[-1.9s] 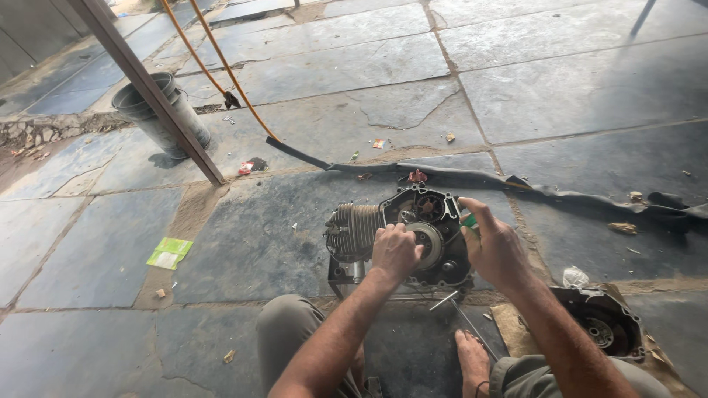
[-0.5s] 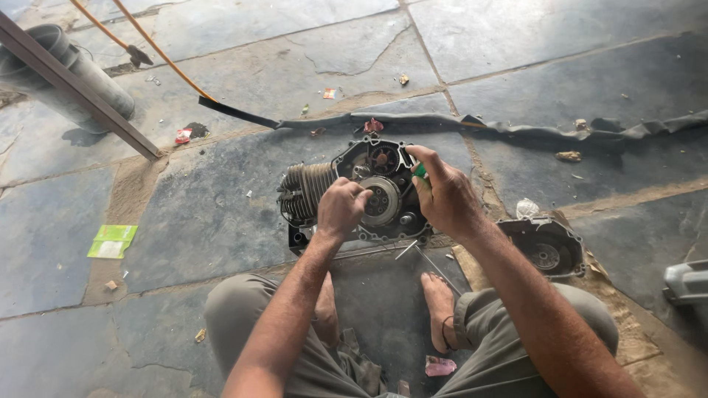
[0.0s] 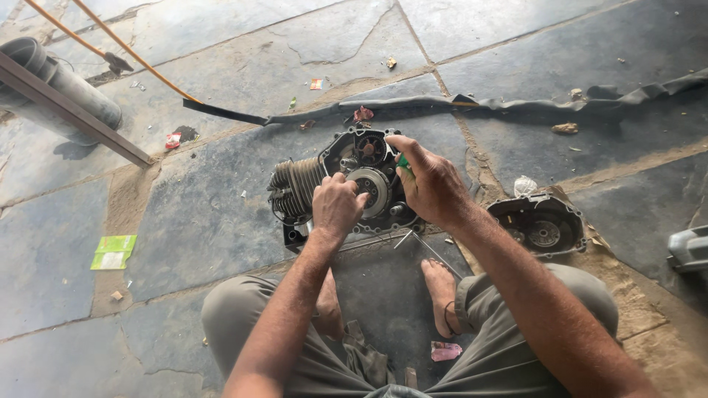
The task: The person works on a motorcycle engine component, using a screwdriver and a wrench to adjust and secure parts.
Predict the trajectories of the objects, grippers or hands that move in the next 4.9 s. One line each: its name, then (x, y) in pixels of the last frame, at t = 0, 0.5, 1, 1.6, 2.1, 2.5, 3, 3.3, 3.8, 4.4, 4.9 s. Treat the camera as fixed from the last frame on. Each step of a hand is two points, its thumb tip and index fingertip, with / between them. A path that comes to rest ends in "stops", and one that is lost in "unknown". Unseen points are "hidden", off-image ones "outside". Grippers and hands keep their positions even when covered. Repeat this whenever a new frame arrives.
left hand: (368, 197)/(354, 193) (366, 192)/(358, 190) (369, 188)/(359, 183) (373, 192)/(362, 191) (372, 194)/(365, 192) (374, 192)/(362, 188) (386, 237)/(371, 164) (385, 236)/(369, 166) (390, 227)/(369, 166) (395, 217)/(346, 165) (393, 218)/(343, 161)
right hand: (397, 167)/(392, 136) (397, 164)/(389, 133) (400, 161)/(393, 130) (401, 164)/(396, 133) (402, 167)/(396, 136) (407, 163)/(403, 131) (402, 165)/(400, 133) (403, 164)/(401, 131) (401, 165)/(397, 132) (400, 164)/(398, 136) (402, 161)/(403, 147)

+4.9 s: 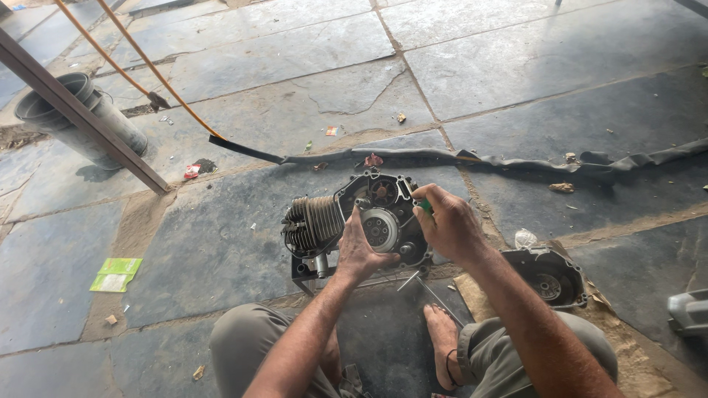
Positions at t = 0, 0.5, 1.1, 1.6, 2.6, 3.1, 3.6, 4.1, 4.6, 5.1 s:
green-handled screwdriver: (421, 205) (422, 205) (424, 203) (422, 207) (401, 217) (418, 235) (424, 230) stops
right hand: (415, 208)/(416, 195) (418, 210)/(417, 188) (423, 203)/(423, 180) (424, 196)/(435, 174) (403, 207)/(405, 195) (421, 233)/(425, 232) (434, 228)/(429, 223) stops

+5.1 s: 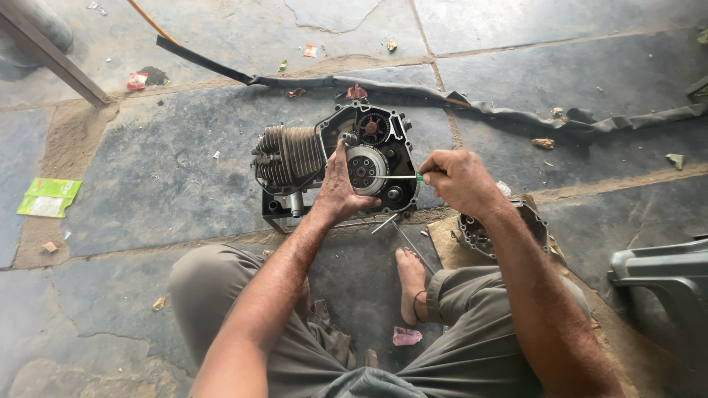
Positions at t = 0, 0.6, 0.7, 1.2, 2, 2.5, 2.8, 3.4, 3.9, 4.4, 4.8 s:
green-handled screwdriver: (419, 177) (426, 165) (428, 170) (401, 162) (484, 285) (481, 329) hidden hidden hidden hidden hidden
long silver ring wrench: hidden hidden hidden hidden (494, 378) (494, 378) (506, 339) (533, 245) (398, 170) (379, 161) (386, 187)
left hand: (379, 207)/(339, 137) (388, 192)/(344, 142) (394, 188)/(366, 140) (398, 187)/(399, 184) (471, 259)/(499, 245) (363, 242)/(374, 197) (375, 205)/(377, 172) (376, 220)/(351, 149) (373, 208)/(332, 143) (380, 206)/(338, 149) (379, 198)/(337, 148)
right hand: (425, 176)/(422, 173) (431, 160)/(437, 155) (435, 160)/(440, 158) (596, 179)/(589, 168) (492, 298)/(484, 290) (479, 343)/(498, 347) (458, 331)/(468, 330) (503, 256)/(507, 258) (411, 162)/(428, 169) (393, 162)/(421, 152) (396, 177)/(421, 183)

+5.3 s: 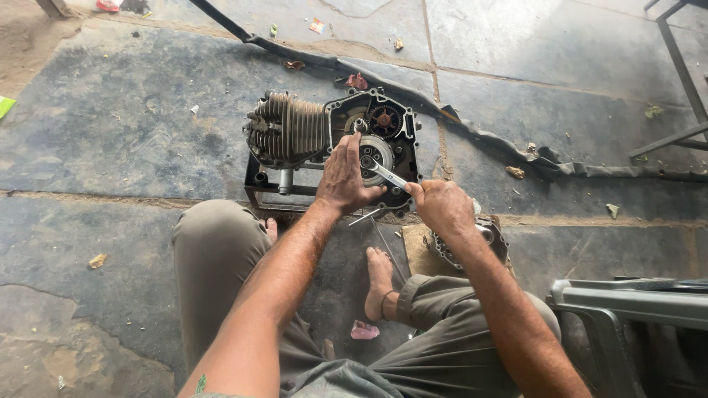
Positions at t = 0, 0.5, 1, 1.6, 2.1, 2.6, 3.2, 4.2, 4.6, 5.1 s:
long silver ring wrench: (426, 193) (436, 191) (443, 186) (443, 193) (442, 195) (466, 187) (458, 180) (447, 178) (443, 195) (441, 194)
left hand: (382, 191)/(357, 131) (386, 204)/(373, 135) (366, 202)/(392, 152) (372, 193)/(391, 152) (374, 192)/(391, 151) (373, 206)/(359, 136) (372, 203)/(354, 131) (373, 188)/(349, 131) stops
right hand: (408, 183)/(422, 200) (410, 183)/(424, 196) (404, 181)/(420, 189) (401, 189)/(413, 204) (401, 188)/(410, 203) (409, 181)/(422, 190) (413, 170)/(430, 184) (400, 168)/(414, 179) (399, 178)/(408, 195) (396, 180)/(409, 199)

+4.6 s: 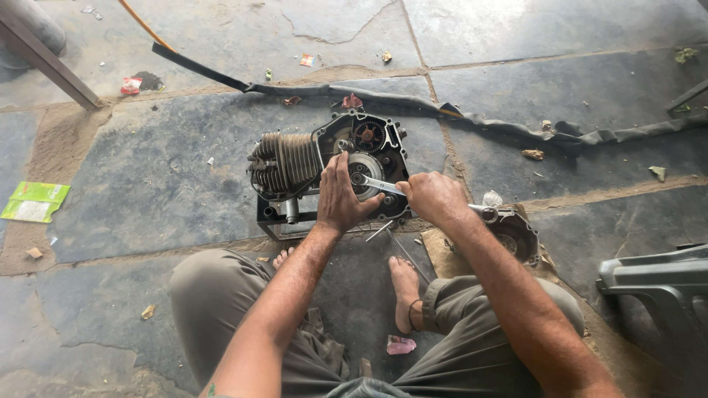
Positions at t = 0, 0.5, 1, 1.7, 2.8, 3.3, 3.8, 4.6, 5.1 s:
long silver ring wrench: (425, 197) (424, 196) (455, 151) (549, 112) (516, 109) (520, 96) (532, 103) (533, 99) (532, 95)
left hand: (381, 197)/(344, 152) (381, 198)/(344, 154) (370, 184)/(329, 139) (347, 146)/(335, 141) (350, 144)/(336, 148) (346, 113)/(331, 114) (341, 113)/(316, 117) (350, 145)/(319, 124) (364, 168)/(335, 123)
right hand: (400, 184)/(414, 198) (398, 187)/(416, 202) (456, 142)/(455, 171) (554, 110)/(538, 135) (532, 78)/(509, 105) (538, 74)/(512, 96) (550, 77)/(526, 97) (548, 77)/(523, 97) (544, 75)/(521, 96)

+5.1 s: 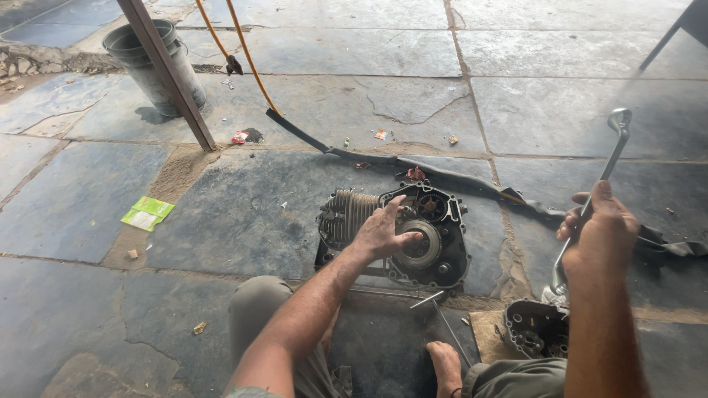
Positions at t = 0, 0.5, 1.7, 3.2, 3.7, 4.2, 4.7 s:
long silver ring wrench: (592, 199) (591, 207) (590, 211) (590, 215) (587, 220) stops
left hand: (422, 239)/(402, 195) (416, 238)/(397, 205) (405, 211)/(399, 203) (417, 226)/(417, 201) (417, 225)/(418, 203) (414, 222)/(413, 206) (415, 222)/(410, 211)
right hand: (605, 183)/(581, 198) (606, 186)/(582, 201) (606, 187)/(581, 204) (609, 197)/(583, 210) (608, 199)/(581, 212) (612, 201)/(585, 213) (603, 201)/(579, 212)

